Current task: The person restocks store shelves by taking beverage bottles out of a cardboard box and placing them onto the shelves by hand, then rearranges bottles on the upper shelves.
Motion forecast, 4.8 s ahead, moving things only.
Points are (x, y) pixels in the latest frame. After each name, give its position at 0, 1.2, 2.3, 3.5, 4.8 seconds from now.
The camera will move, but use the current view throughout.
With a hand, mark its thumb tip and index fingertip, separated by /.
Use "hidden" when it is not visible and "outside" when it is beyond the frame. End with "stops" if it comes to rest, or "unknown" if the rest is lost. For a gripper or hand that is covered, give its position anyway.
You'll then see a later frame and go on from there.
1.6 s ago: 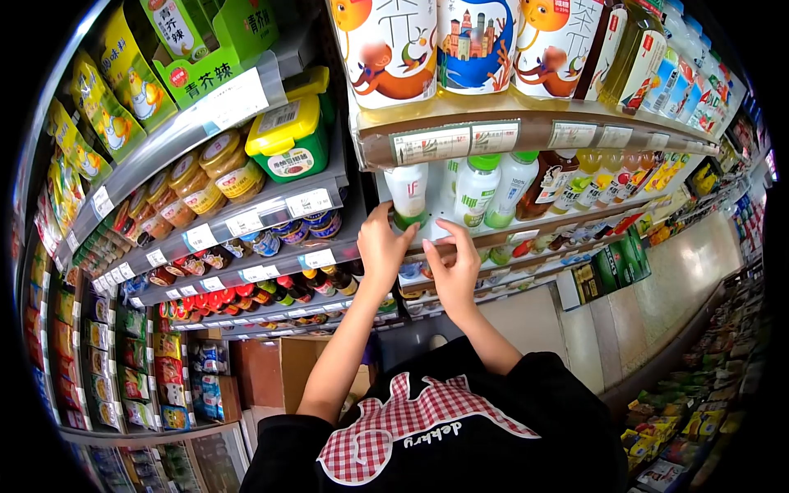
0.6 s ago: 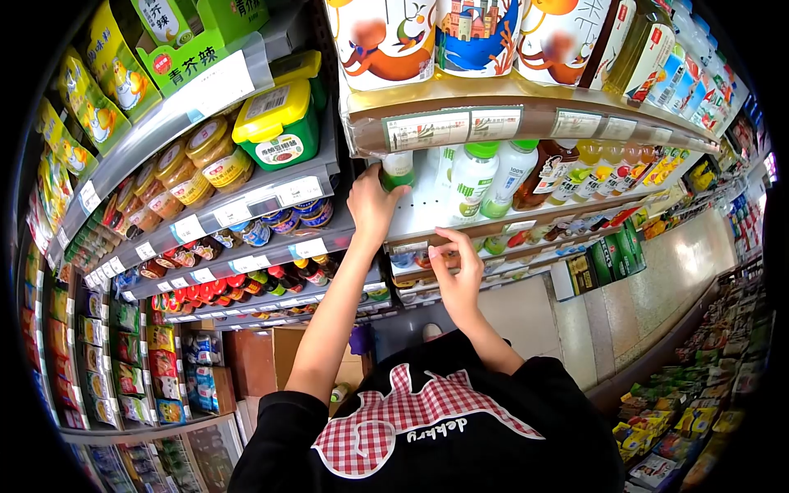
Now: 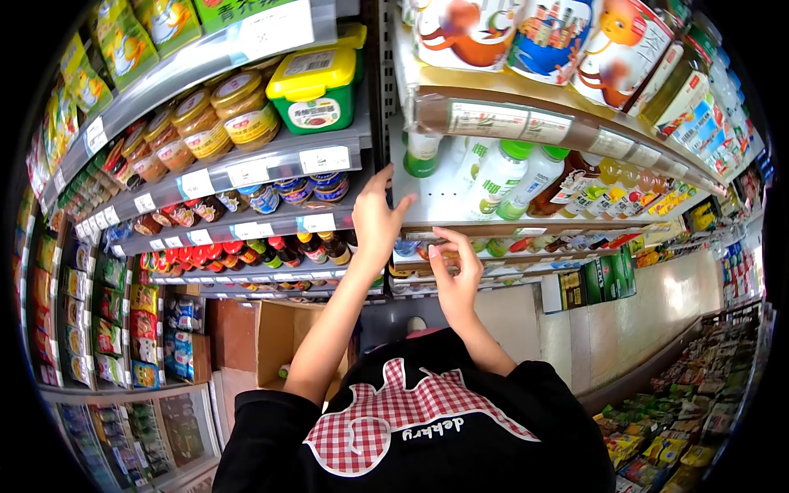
white 'if' bottle with green cap: hidden (294, 380) (305, 369) (237, 375) (432, 235)
left hand: (412, 198)/(390, 167) (326, 368)/(309, 368) (317, 375)/(311, 372) (222, 366)/(211, 367) (448, 242)/(432, 201)
right hand: (429, 248)/(436, 232) (302, 379)/(293, 367) (333, 381)/(325, 371) (269, 387)/(260, 360) (399, 250)/(433, 219)

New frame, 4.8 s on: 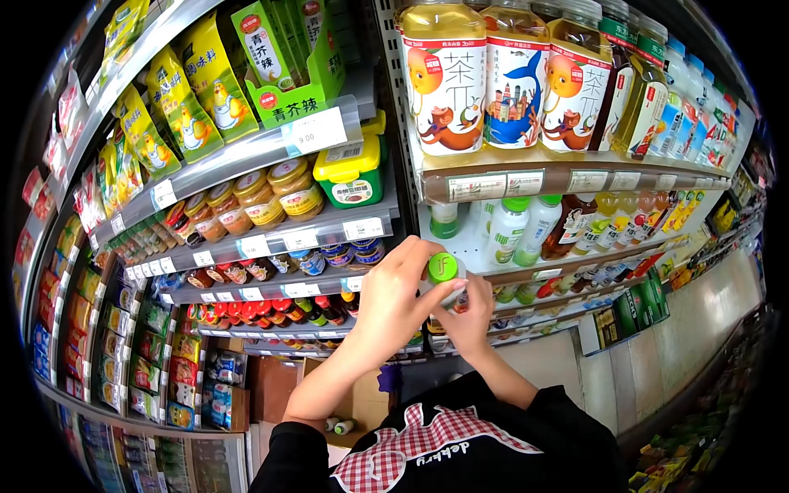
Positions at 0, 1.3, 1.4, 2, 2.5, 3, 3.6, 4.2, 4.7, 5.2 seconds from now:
white 'if' bottle with green cap: (446, 279) (453, 230) (453, 228) (450, 220) stops
left hand: (458, 282)/(442, 252) (445, 265)/(435, 246) (446, 264)/(435, 246) (442, 257)/(434, 237) (442, 258)/(432, 234) (423, 289)/(410, 265) (334, 365)/(321, 360) (351, 420)/(334, 422) (342, 429)/(339, 429) (343, 427)/(338, 425)
right hand: (427, 298)/(452, 270) (446, 256)/(466, 231) (449, 257)/(468, 233) (448, 250)/(465, 227) (446, 250)/(464, 225) (404, 289)/(416, 265) (315, 380)/(308, 363) (323, 433)/(315, 420) (354, 434)/(345, 421) (357, 431)/(350, 418)

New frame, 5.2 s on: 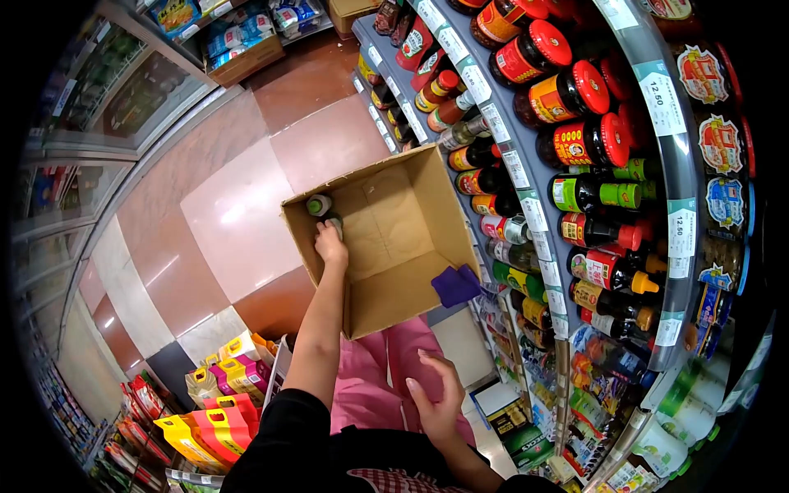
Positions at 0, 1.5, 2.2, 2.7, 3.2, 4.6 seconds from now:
white 'if' bottle with green cap: (333, 227) outside (670, 470) (680, 438) (682, 433) (685, 428)
right hand: (406, 380)/(422, 357) outside/(643, 475) (655, 475)/(665, 469) (667, 443)/(674, 443) (671, 435)/(678, 438) (667, 461)/(676, 467)

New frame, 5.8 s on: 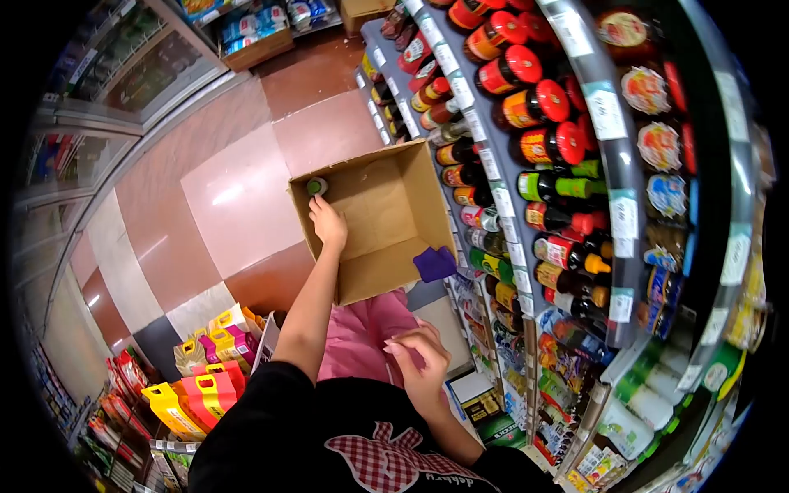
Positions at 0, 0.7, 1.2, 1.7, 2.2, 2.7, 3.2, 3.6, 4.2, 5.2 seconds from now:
white 'if' bottle with green cap: (648, 407) (648, 407) (648, 407) (648, 407) (648, 407) (648, 407) (648, 407) (645, 386) (649, 381) hidden
white 'if' bottle with green cap: (317, 187) (323, 186) (352, 201) (436, 327) (533, 447) (617, 468) (603, 458) (601, 455) (601, 449) (649, 408)
left hand: (339, 212)/(318, 196) (324, 193)/(323, 191) (355, 209)/(344, 201) (428, 339)/(414, 317) (597, 487)/(605, 476) outside/(642, 483) (642, 444)/(643, 433) (616, 399)/(636, 382) (621, 393)/(640, 378) (617, 408)/(637, 398)
right hand: (389, 342)/(393, 342) (404, 306)/(401, 305) (416, 312)/(420, 303) (420, 339)/(474, 300) (472, 449)/(525, 411) (586, 461)/(612, 453) (593, 463)/(603, 465) (591, 459)/(599, 461) (591, 452)/(595, 454) (642, 416)/(643, 425)

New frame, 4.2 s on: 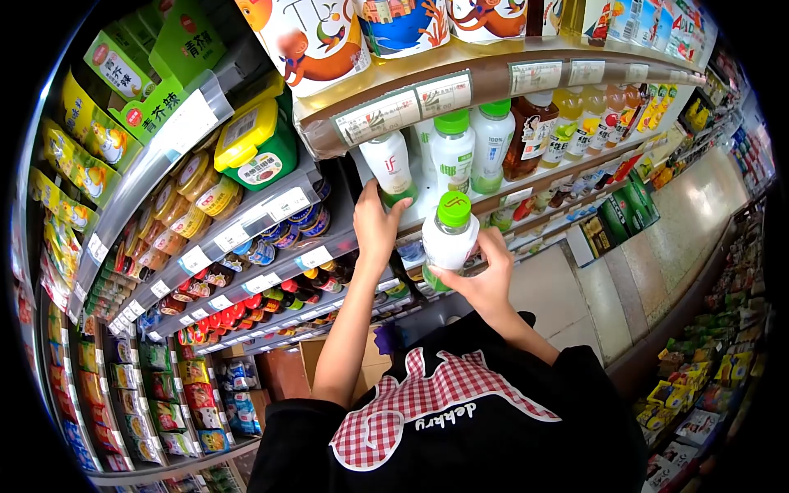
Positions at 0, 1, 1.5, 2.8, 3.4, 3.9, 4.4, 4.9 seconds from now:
white 'if' bottle with green cap: (450, 235) (389, 174) (389, 169) (392, 163) (388, 166) (387, 165) (387, 170) (430, 231)
left hand: (408, 202)/(383, 185) (402, 225)/(383, 200) (405, 217)/(389, 198) (403, 214)/(386, 189) (404, 217)/(391, 193) (404, 216)/(389, 189) (399, 220)/(387, 189) (339, 132)/(347, 124)
right hand: (435, 268)/(461, 241) (379, 204)/(407, 175) (384, 204)/(408, 174) (379, 197)/(404, 171) (388, 204)/(405, 171) (385, 202)/(402, 169) (387, 211)/(404, 178) (422, 241)/(423, 210)

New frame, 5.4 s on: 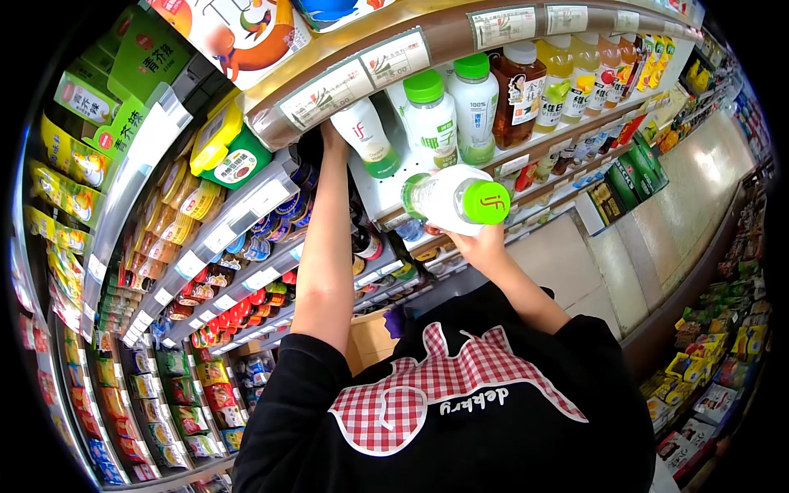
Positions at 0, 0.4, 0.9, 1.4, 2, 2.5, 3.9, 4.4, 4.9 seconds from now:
white 'if' bottle with green cap: (452, 200) (450, 193) (399, 160) (384, 147) (372, 147) (370, 150) stops
left hand: (347, 103)/(350, 97) (338, 98)/(344, 92) (360, 196)/(350, 162) (395, 195)/(375, 170) (390, 194)/(369, 169) (387, 193)/(356, 156) (417, 203)/(385, 184) (451, 191)/(414, 150) (445, 198)/(407, 152)
right hand: (436, 216)/(446, 179) (431, 213)/(442, 178) (388, 192)/(406, 153) (382, 189)/(399, 151) (380, 188)/(391, 148) (376, 191)/(398, 142) (453, 166)/(465, 132) (440, 164)/(450, 132) (430, 166)/(442, 133)

